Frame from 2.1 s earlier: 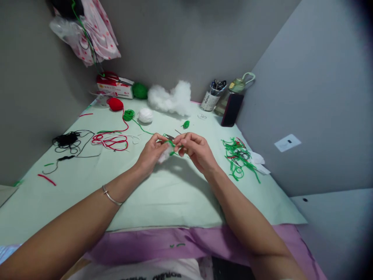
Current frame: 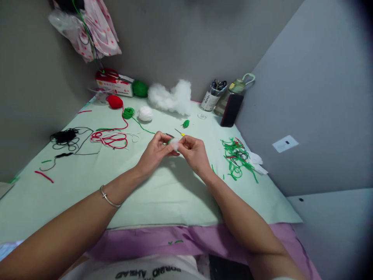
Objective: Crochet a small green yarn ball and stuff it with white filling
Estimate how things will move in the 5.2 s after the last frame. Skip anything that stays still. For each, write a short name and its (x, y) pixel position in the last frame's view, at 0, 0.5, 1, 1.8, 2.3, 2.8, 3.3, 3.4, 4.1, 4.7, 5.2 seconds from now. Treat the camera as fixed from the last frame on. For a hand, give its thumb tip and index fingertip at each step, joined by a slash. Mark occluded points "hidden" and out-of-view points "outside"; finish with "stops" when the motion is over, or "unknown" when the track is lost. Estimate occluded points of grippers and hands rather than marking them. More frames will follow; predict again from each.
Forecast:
right hand: (174, 145)/(180, 151) (169, 144)/(177, 151) (171, 150)/(175, 155) (168, 150)/(169, 156) (176, 139)/(178, 144) (172, 146)/(177, 155) (175, 143)/(181, 151) (175, 142)/(182, 150) (173, 144)/(180, 151) (169, 141)/(174, 152) (169, 151)/(169, 157)

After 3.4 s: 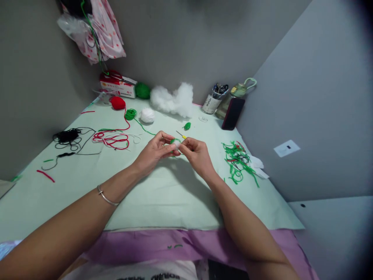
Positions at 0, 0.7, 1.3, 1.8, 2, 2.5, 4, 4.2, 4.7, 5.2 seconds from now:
small green crocheted ball: (174, 142) (173, 144) (168, 143) (169, 145) (170, 144) (168, 145) (168, 146) (169, 142) (171, 143) (163, 134)
left hand: (177, 145)/(171, 141) (177, 146)/(170, 143) (176, 146)/(167, 142) (175, 147)/(167, 144) (175, 144)/(170, 142) (175, 147)/(167, 143) (175, 148)/(167, 144) (174, 143)/(170, 139) (175, 143)/(175, 137) (169, 138)/(163, 130)
right hand: (177, 144)/(183, 153) (174, 146)/(181, 153) (171, 143)/(175, 154) (170, 153)/(170, 159) (172, 150)/(176, 156) (171, 153)/(171, 159) (169, 155)/(169, 161) (169, 150)/(172, 157) (168, 151)/(173, 159) (181, 138)/(176, 142)

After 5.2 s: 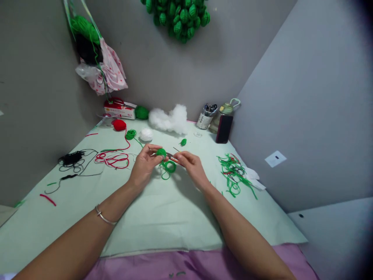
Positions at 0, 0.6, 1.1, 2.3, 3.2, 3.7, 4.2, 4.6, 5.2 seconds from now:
small green crocheted ball: (161, 153) (163, 160) (160, 158) (165, 159) (165, 159) (168, 163) stops
yellow crochet hook: (178, 151) (185, 154) (180, 179) (186, 176) (189, 180) (181, 165) (182, 171) (180, 176) (173, 173)
left hand: (166, 156)/(161, 149) (169, 160)/(165, 157) (164, 159)/(161, 156) (169, 162)/(167, 156) (168, 160)/(167, 154) (175, 167)/(175, 159) (170, 161)/(168, 157) (168, 164)/(166, 160) (168, 164)/(170, 160)
right hand: (177, 155)/(174, 159) (186, 159)/(182, 157) (170, 164)/(164, 174) (171, 165)/(173, 169) (171, 167)/(171, 172) (169, 163)/(175, 169) (175, 160)/(172, 171) (170, 166)/(170, 175) (167, 171)/(168, 179)

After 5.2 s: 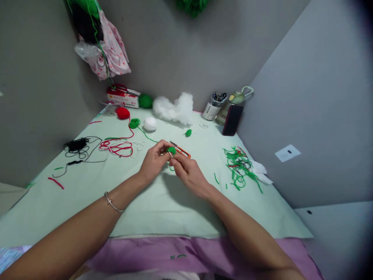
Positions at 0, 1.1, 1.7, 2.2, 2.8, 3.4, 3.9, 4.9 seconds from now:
small green crocheted ball: (171, 151) (169, 151) (169, 148) (171, 148) (170, 150) (169, 151) (169, 163) (171, 156)
yellow crochet hook: (177, 163) (189, 169) (191, 158) (188, 169) (188, 167) (190, 168) hidden hidden
left hand: (172, 154)/(174, 150) (165, 152)/(175, 147) (173, 149)/(169, 144) (175, 148)/(176, 144) (174, 151)/(175, 146) (174, 152)/(174, 147) (175, 151)/(177, 147) (180, 156)/(180, 155)
right hand: (171, 161)/(172, 169) (176, 157)/(173, 165) (181, 145)/(180, 152) (175, 154)/(172, 166) (174, 155)/(174, 166) (175, 153)/(176, 161) (175, 158)/(166, 167) (175, 144)/(180, 160)

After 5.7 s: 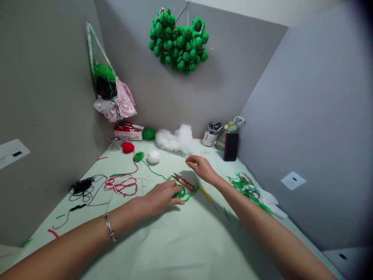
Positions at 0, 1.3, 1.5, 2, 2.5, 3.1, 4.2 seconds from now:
small green crocheted ball: (177, 195) (175, 198) (175, 198) (174, 196) (181, 183) (179, 190) (184, 200)
tuft of white filling: hidden (157, 104) (160, 116) (166, 149) (171, 184) (167, 185) (172, 189)
left hand: (182, 201)/(184, 198) (156, 102)/(158, 102) (161, 118)/(163, 111) (171, 152)/(171, 148) (183, 187)/(180, 180) (176, 190)/(174, 186) (180, 194)/(181, 184)
right hand: (188, 163)/(186, 164) (163, 136)/(164, 134) (173, 134)/(170, 129) (176, 198)/(168, 197) (177, 189)/(176, 180) (184, 185)/(186, 191) (182, 194)/(193, 202)

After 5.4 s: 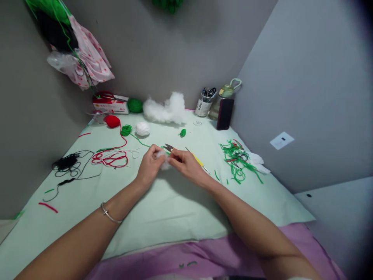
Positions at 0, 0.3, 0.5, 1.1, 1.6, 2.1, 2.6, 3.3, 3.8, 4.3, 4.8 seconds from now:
left hand: (169, 156)/(163, 154) (166, 146)/(168, 154) (173, 156)/(170, 153) (165, 153)/(160, 151) (171, 156)/(165, 153) (168, 158)/(162, 154) (172, 154)/(166, 154) stops
right hand: (168, 160)/(174, 166) (171, 158)/(178, 162) (172, 157)/(178, 163) (174, 149)/(178, 157) (169, 156)/(176, 163) (170, 164)/(170, 166) (172, 156)/(176, 160) (169, 154)/(174, 161) (170, 158)/(173, 165) (170, 159)/(173, 163) (167, 159)/(171, 166)

